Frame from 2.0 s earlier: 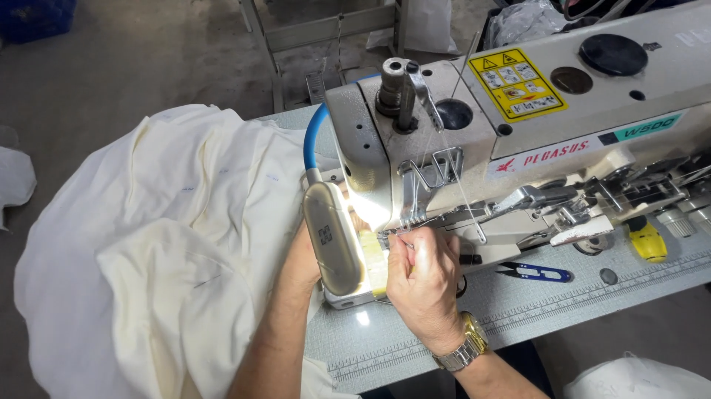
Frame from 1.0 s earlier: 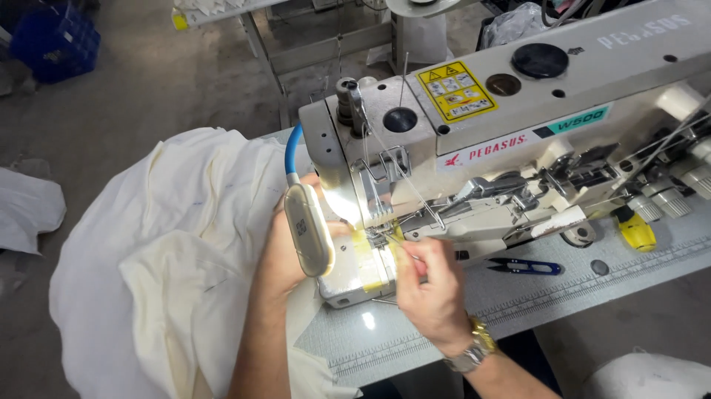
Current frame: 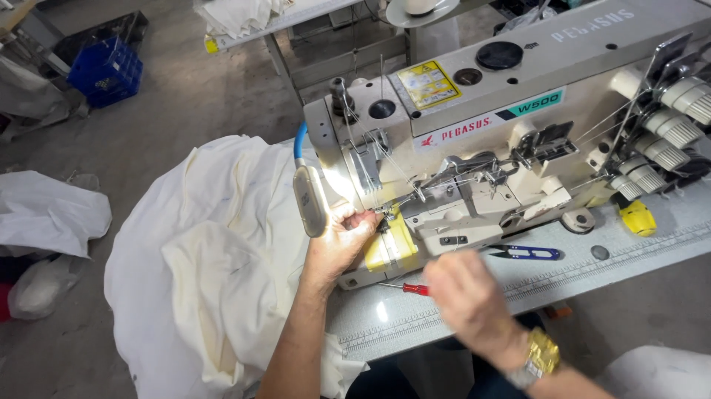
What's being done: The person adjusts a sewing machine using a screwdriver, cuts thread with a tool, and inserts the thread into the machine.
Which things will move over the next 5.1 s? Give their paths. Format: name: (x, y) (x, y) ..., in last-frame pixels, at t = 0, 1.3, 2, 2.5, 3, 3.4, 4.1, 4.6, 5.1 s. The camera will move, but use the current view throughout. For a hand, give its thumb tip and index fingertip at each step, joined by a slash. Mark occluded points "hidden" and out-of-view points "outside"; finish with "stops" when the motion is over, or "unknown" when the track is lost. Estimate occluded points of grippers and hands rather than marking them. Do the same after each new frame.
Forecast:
red-handled screwdriver: (411, 288) (401, 246) (402, 246) (400, 258) (392, 246) (393, 248) (395, 255) stops
left hand: (378, 214)/(374, 227) (393, 232)/(394, 224) (395, 234)/(394, 224) (390, 229)/(392, 220) stops
right hand: (431, 275)/(429, 276) (403, 260)/(401, 246) (402, 260)/(402, 248) (393, 279)/(400, 236) (386, 276)/(389, 249) (389, 274)/(394, 249) (393, 289)/(402, 264) (392, 276)/(410, 298) (394, 272)/(402, 259)

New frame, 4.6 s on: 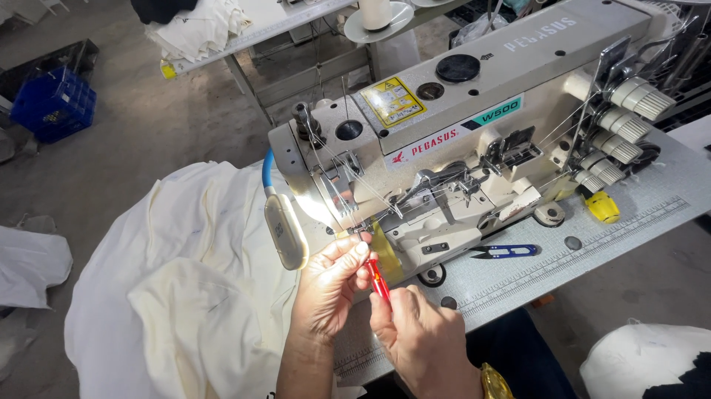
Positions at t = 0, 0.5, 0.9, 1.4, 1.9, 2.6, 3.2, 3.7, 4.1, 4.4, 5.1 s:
red-handled screwdriver: (375, 276) (375, 273) (374, 269) (370, 256) (369, 260) (393, 259) (401, 288) (409, 258) (417, 262) (414, 265) (399, 274)
white sewing thread: hidden hidden hidden hidden hidden hidden (374, 260) (363, 290) (373, 263) (367, 268) (342, 292)
left hand: (364, 249)/(369, 238) (366, 245)/(368, 237) (365, 247)/(368, 235) (361, 243)/(363, 236) (356, 238)/(358, 236) (337, 232)/(334, 249) (381, 265)/(380, 262) (337, 338)/(343, 335) (204, 314)/(216, 314) (210, 317)/(211, 324) (320, 303)/(327, 314)
right hand: (375, 295)/(395, 315) (376, 291)/(383, 277) (375, 288)/(384, 288) (364, 274)/(366, 246) (364, 260)/(354, 248) (379, 255)/(383, 248) (386, 283)/(388, 289) (379, 265)/(370, 272) (383, 268)/(373, 273) (379, 275)/(369, 282) (360, 290)/(355, 299)

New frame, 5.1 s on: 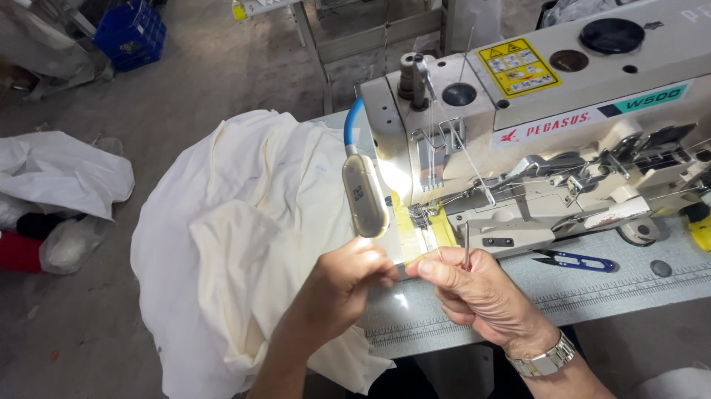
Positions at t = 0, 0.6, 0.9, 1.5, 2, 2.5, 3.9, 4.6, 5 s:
red-handled screwdriver: (467, 260) (469, 260) (474, 254) (465, 247) (464, 253) (463, 252) (513, 265) (522, 267) (522, 272)
white sewing thread: (404, 267) (421, 265) (421, 249) (404, 238) (406, 244) (405, 243) (460, 236) (465, 237) (467, 241)
left hand: (382, 273)/(389, 286) (416, 260)/(420, 266) (416, 247)/(410, 239) (393, 224)/(395, 223) (394, 229)/(395, 228) (396, 226)/(394, 233) (407, 208)/(407, 206) (416, 205)/(393, 225) (422, 206)/(393, 232)
right hand: (422, 268)/(413, 276) (423, 268)/(421, 271) (426, 249)/(425, 258) (418, 243)/(409, 250) (414, 248)/(407, 254) (414, 249)/(409, 256) (468, 255)/(456, 266) (477, 257)/(463, 266) (478, 260)/(464, 269)

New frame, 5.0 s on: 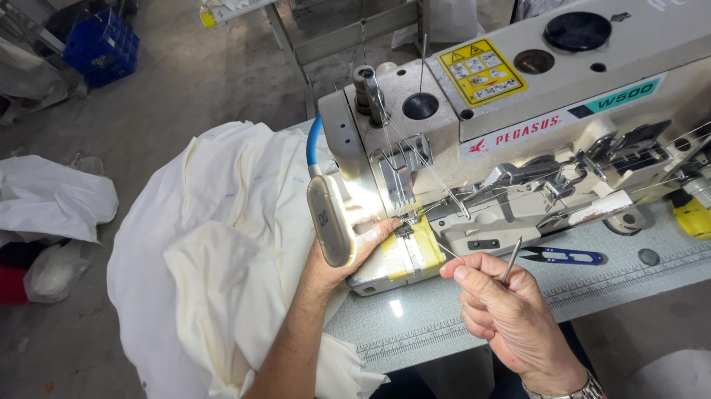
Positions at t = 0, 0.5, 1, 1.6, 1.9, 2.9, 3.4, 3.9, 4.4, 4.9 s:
red-handled screwdriver: (504, 279) (510, 287) (537, 287) (565, 297) (575, 297) (629, 300) outside (452, 291) (439, 273) (433, 271)
white sewing thread: (447, 250) (450, 254) (460, 252) (482, 259) (497, 253) (541, 260) (593, 251) hidden hidden hidden
left hand: (397, 217)/(370, 247) (396, 218)/(363, 242) (393, 217)/(363, 236) (393, 222)/(357, 240) (399, 221)/(395, 222) (398, 223)/(368, 238) (403, 223)/(352, 236) (400, 222)/(383, 236) (395, 223)/(377, 236) (392, 223)/(376, 233)
right hand: (459, 270)/(446, 280) (464, 277)/(448, 285) (491, 278)/(474, 281) (526, 288)/(516, 283) (554, 292)/(580, 319) (611, 282)/(628, 255) outside (436, 280)/(439, 262) (431, 264)/(427, 244) (425, 266)/(421, 245)

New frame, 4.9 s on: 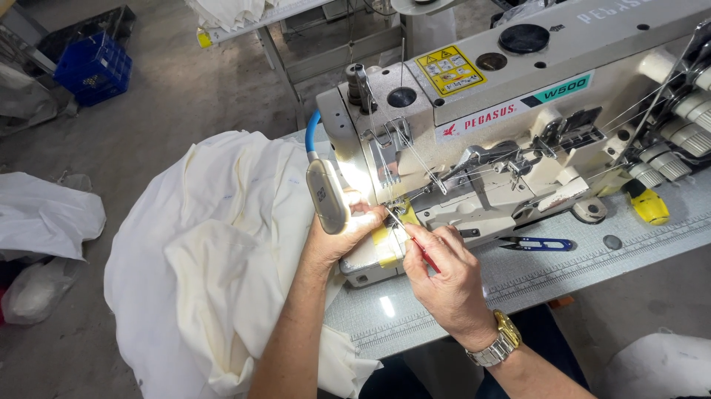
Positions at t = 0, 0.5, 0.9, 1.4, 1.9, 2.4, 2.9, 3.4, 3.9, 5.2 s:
red-handled screwdriver: (419, 246) (417, 246) (399, 238) (398, 233) (394, 229) (396, 228) (394, 231) (414, 257) (450, 255) (465, 314)
left hand: (382, 211)/(368, 220) (383, 210)/(368, 220) (381, 209)/(360, 220) (382, 208)/(363, 219) (381, 207)/(364, 214) (381, 207)/(365, 207) (378, 208)/(352, 218) (385, 210)/(368, 209) (390, 205)/(369, 220) (418, 245)/(427, 251)
right hand: (412, 243)/(408, 223) (412, 241)/(407, 223) (406, 243)/(400, 231) (404, 235)/(387, 236) (391, 245)/(392, 220) (394, 244)/(396, 232) (392, 240)/(390, 215) (418, 252)/(397, 253) (426, 247)/(423, 251) (445, 313)/(434, 319)

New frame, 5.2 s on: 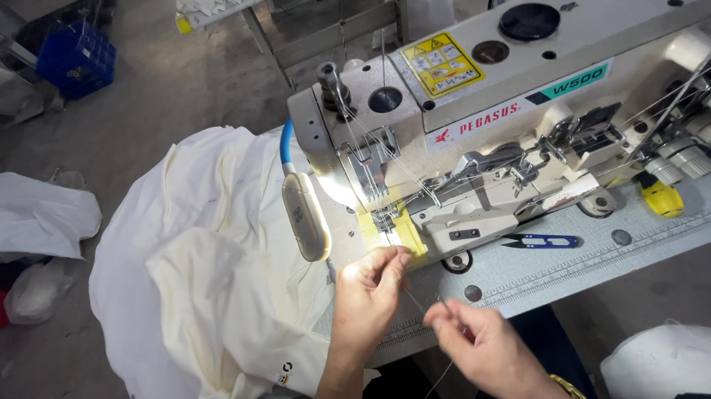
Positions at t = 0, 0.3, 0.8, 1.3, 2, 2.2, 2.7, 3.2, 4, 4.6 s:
red-handled screwdriver: (458, 323) (435, 249) (448, 242) (449, 248) (447, 255) (452, 255) (425, 273) (411, 266) (410, 258) (407, 255)
white sewing thread: (413, 299) (390, 262) (393, 256) (397, 254) (394, 246) (398, 246) hidden hidden hidden hidden
left hand: (405, 256)/(416, 260) (405, 295)/(408, 315) (360, 215)/(372, 216) (366, 217)/(370, 212) (381, 217)/(373, 213) (389, 213)/(378, 208) (377, 216)/(366, 221) (383, 230)/(375, 219) (388, 232)/(377, 223) (388, 236)/(379, 224)
right hand: (437, 322)/(426, 329) (399, 252)/(386, 250) (414, 243)/(403, 242) (414, 247)/(405, 249) (416, 247)/(406, 252) (421, 247)/(409, 250) (420, 278)/(409, 248) (395, 256)/(389, 234) (396, 252)/(391, 231) (401, 256)/(395, 236)

